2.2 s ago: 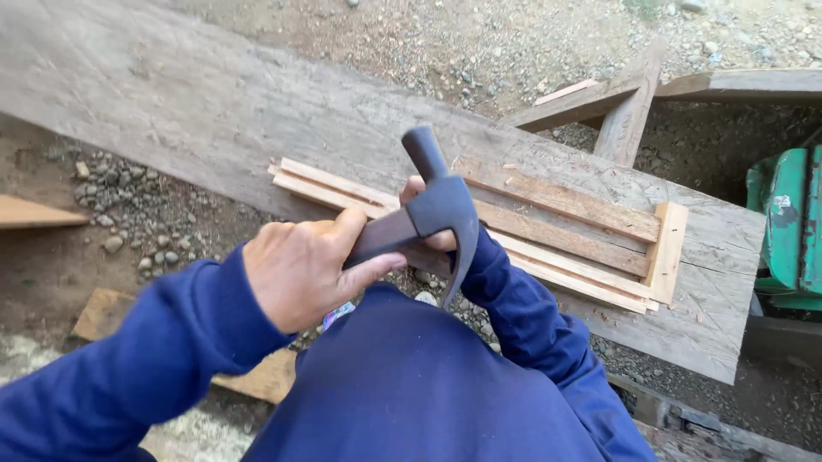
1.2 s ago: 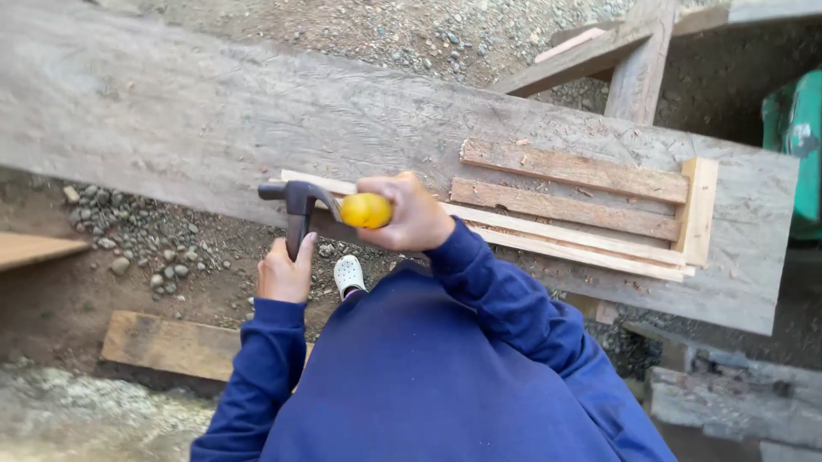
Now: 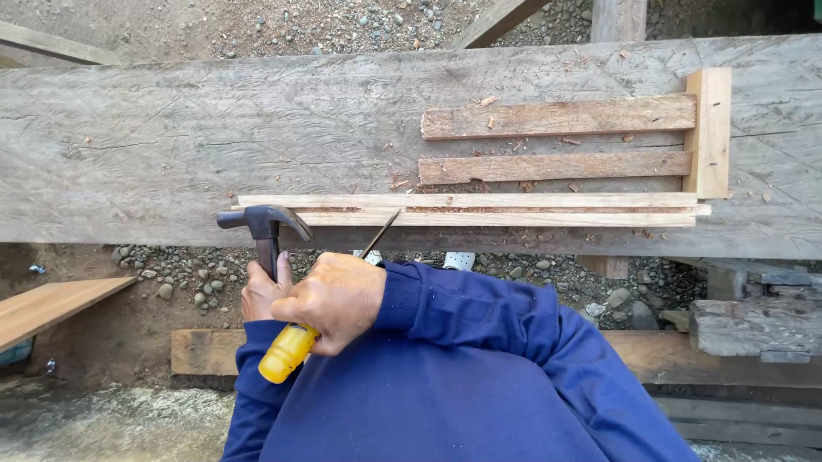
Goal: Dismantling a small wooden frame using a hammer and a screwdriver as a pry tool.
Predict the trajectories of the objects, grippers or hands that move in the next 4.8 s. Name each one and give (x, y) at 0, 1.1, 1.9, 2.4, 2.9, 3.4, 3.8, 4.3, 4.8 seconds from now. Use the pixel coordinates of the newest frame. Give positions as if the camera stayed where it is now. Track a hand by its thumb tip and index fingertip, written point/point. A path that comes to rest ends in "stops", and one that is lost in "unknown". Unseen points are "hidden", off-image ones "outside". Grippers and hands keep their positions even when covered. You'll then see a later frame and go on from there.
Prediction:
yellow-handled screwdriver: (324, 308) (329, 305) (358, 132) (364, 89) (391, 75) (400, 85) (405, 91) (396, 83) (385, 81)
right hand: (313, 345)/(298, 317) (315, 343)/(307, 317) (313, 149)/(327, 143) (312, 69)/(327, 81) (357, 26)/(373, 47) (373, 34)/(387, 56) (383, 40)/(395, 61) (368, 29)/(382, 55) (347, 30)/(368, 56)

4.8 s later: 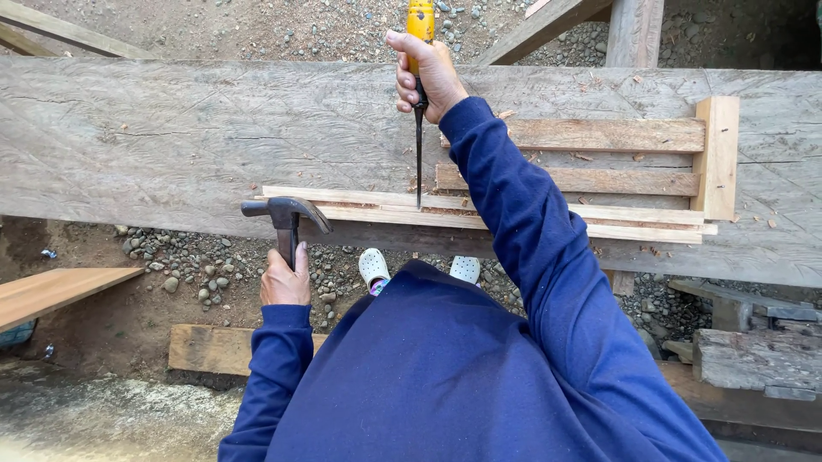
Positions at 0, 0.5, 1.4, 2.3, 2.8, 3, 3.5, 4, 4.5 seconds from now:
claw hammer: (288, 236) (288, 235) (298, 234) (234, 238) (293, 243) (145, 238) (234, 222) (300, 212) (308, 203)
yellow-handled screwdriver: (420, 85) (387, 91) (340, 146) (347, 172) (338, 168) (367, 196) (369, 193) (383, 172) (393, 165)
left hand: (302, 245)/(288, 263) (303, 242)/(290, 262) (312, 243)/(297, 260) (250, 259)/(264, 272) (297, 283)/(260, 274) (200, 302)/(181, 283) (246, 260)/(232, 255) (306, 256)/(280, 244) (312, 246)/(279, 241)
right hand: (391, 34)/(407, 61) (345, 72)/(365, 96) (305, 182)/(329, 177) (321, 197)/(336, 189) (336, 187)/(342, 184) (333, 221)/(345, 215) (343, 217)/(351, 206) (359, 185)/(352, 161) (366, 180)/(363, 163)

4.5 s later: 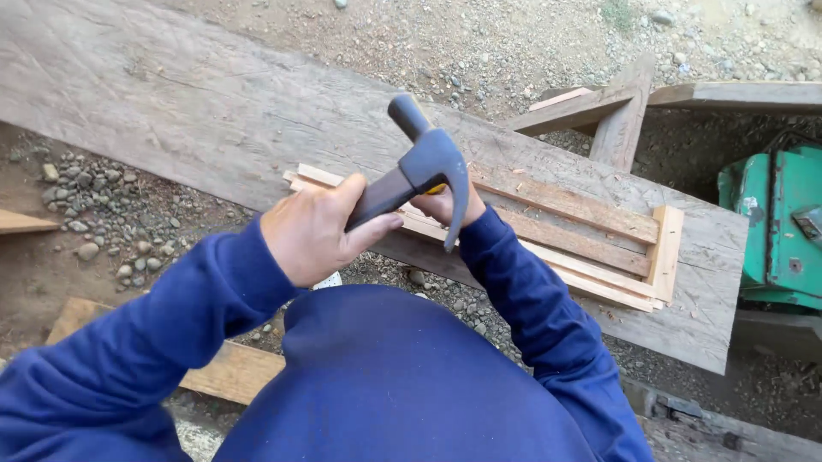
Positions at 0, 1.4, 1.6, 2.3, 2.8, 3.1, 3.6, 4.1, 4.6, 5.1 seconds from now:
claw hammer: (396, 189) (310, 229) (305, 229) (309, 219) (313, 221) (312, 219) (313, 192) (427, 208) (426, 201) (424, 195)
yellow-handled screwdriver: (435, 190) (370, 199) (371, 198) (520, 204) (510, 205) (505, 204) (473, 211) (459, 234) hidden hidden
left hand: (387, 225)/(352, 213) (325, 233)/(301, 239) (322, 234)/(297, 240) (321, 233)/(297, 242) (323, 234)/(300, 243) (323, 231)/(299, 241) (327, 212)/(314, 220) (414, 244)/(389, 210) (410, 249)/(383, 208) (412, 245)/(382, 196)
right hand: (407, 195)/(410, 180) (320, 201)/(353, 186) (334, 201)/(357, 180) (543, 210)/(526, 192) (517, 208)/(510, 192) (490, 213)/(493, 192) (436, 234)/(449, 213) (428, 243)/(438, 202) (431, 240)/(435, 199) (430, 218)/(436, 198)

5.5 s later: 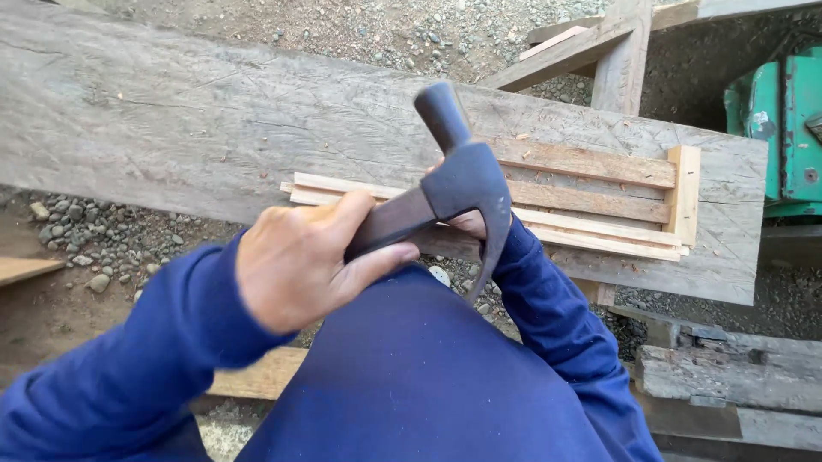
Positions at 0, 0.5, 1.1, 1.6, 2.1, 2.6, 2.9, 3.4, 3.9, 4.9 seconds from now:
claw hammer: (414, 210) (404, 210) (296, 193) (295, 229) (287, 241) (286, 226) (286, 227) (285, 227) (257, 198) (378, 176)
yellow-handled screwdriver: hidden hidden (439, 187) (379, 193) (355, 216) (351, 243) (352, 246) (358, 233) (402, 184) (438, 181)
left hand: (402, 261)/(367, 220) (406, 260)/(364, 224) (314, 211)/(296, 218) (308, 243)/(283, 253) (304, 242)/(278, 253) (305, 253)/(276, 253) (307, 255)/(276, 254) (299, 255)/(274, 250) (280, 207)/(268, 227) (388, 231)/(336, 205)
right hand: (430, 216)/(429, 180) (431, 207)/(427, 182) (403, 197)/(423, 190) (352, 197)/(370, 179) (326, 230)/(338, 210) (328, 266)/(329, 241) (330, 268)/(330, 244) (334, 254)/(342, 229) (370, 204)/(386, 190) (402, 197)/(412, 185)

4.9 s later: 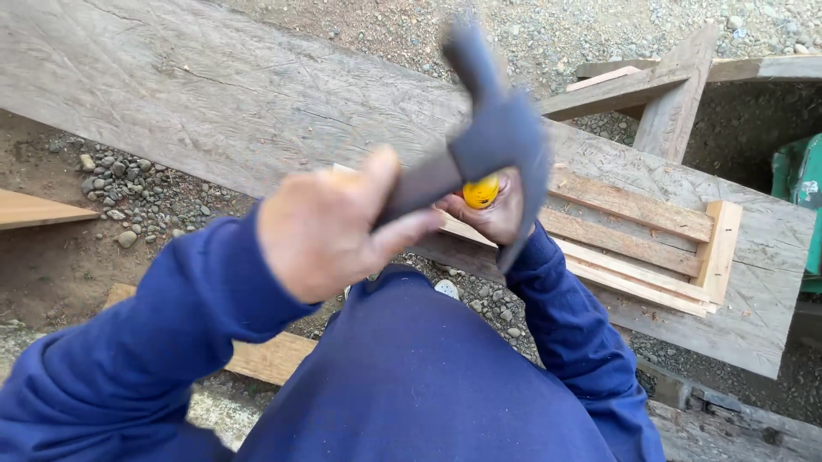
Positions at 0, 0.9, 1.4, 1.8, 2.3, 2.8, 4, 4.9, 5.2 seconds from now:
claw hammer: (439, 173) (454, 184) (445, 200) (408, 153) (422, 170) (326, 196) (320, 219) stops
yellow-handled screwdriver: (480, 193) (491, 200) (485, 209) (481, 193) (482, 191) (440, 198) (392, 239) stops
left hand: (440, 227)/(393, 195) (461, 236)/(413, 205) (435, 221)/(404, 204) (428, 215)/(382, 179) (437, 224)/(389, 197) (338, 217)/(311, 222) (330, 250)/(307, 241) stops
right hand: (443, 202)/(455, 193) (454, 204)/(467, 194) (448, 208)/(462, 188) (442, 210)/(463, 206) (444, 205)/(455, 187) (411, 203)/(429, 188) (361, 259)/(375, 232) stops

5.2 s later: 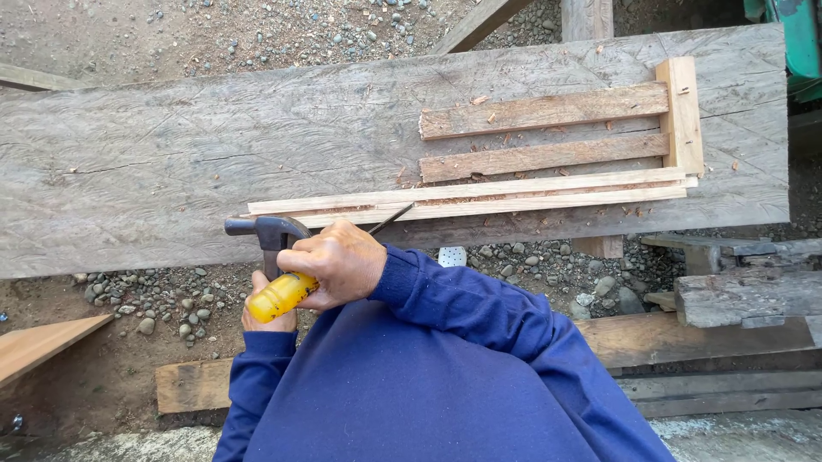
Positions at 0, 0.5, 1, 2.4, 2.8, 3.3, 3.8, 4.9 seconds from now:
claw hammer: (271, 257) (272, 256) (271, 253) (271, 254) (271, 254) (271, 254) (270, 255) (186, 283)
yellow-handled screwdriver: (321, 266) (323, 265) (321, 258) (325, 268) (325, 266) (326, 268) (325, 276) (338, 240)
left hand: (299, 281)/(274, 285) (296, 282)/(268, 285) (290, 279)/(266, 275) (296, 270)/(269, 284) (295, 272)/(269, 280) (297, 271)/(269, 284) (308, 280)/(269, 284) (202, 273)/(211, 279)
right hand: (296, 304)/(298, 271) (293, 304)/(298, 270) (298, 281)/(301, 258) (301, 297)/(298, 273) (299, 299)/(299, 273) (300, 298)/(299, 274) (302, 321)/(296, 290) (312, 272)/(317, 242)

